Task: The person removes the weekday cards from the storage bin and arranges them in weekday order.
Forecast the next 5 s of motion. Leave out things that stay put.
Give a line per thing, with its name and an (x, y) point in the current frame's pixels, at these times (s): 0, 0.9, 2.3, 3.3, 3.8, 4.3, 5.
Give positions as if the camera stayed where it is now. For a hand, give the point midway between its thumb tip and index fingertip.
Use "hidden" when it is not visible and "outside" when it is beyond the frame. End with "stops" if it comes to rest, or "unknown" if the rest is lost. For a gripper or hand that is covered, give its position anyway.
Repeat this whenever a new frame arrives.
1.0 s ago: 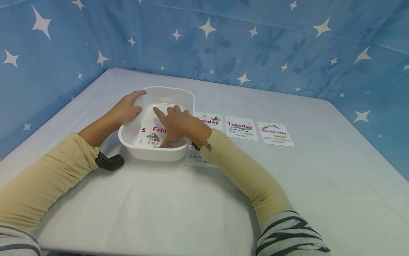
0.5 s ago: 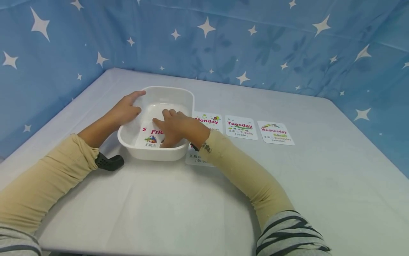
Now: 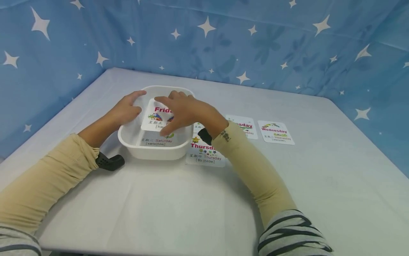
Friday card: (164, 116) (238, 140) (246, 152) stops
right hand: (161, 118) (234, 144) (242, 156) (242, 153) (241, 149) (202, 123) (162, 131)

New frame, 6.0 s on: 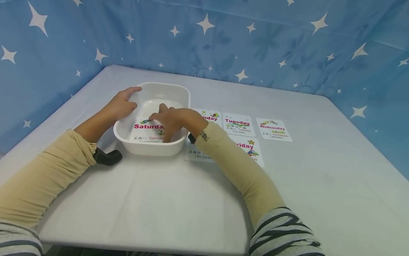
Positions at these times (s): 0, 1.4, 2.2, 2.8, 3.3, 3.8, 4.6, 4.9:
Saturday card: (150, 131) (150, 129) (150, 129) (150, 119) (156, 116) (181, 106) (263, 138) (273, 148)
right hand: (157, 132) (156, 130) (154, 130) (156, 119) (161, 117) (191, 110) (270, 143) (281, 152)

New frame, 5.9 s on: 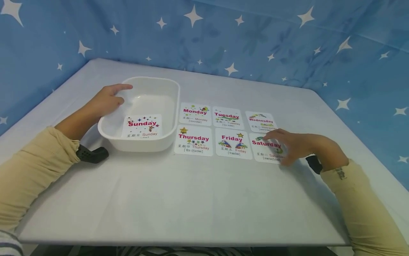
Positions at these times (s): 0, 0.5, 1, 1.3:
right hand: (275, 154) (275, 152) (273, 151) (260, 130)

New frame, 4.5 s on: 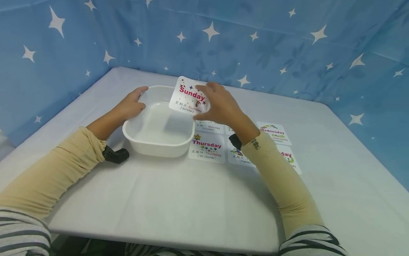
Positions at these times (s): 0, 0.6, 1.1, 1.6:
Sunday card: (190, 97) (230, 160) (234, 184) (241, 189)
right hand: (198, 103) (237, 159) (240, 191) (249, 196)

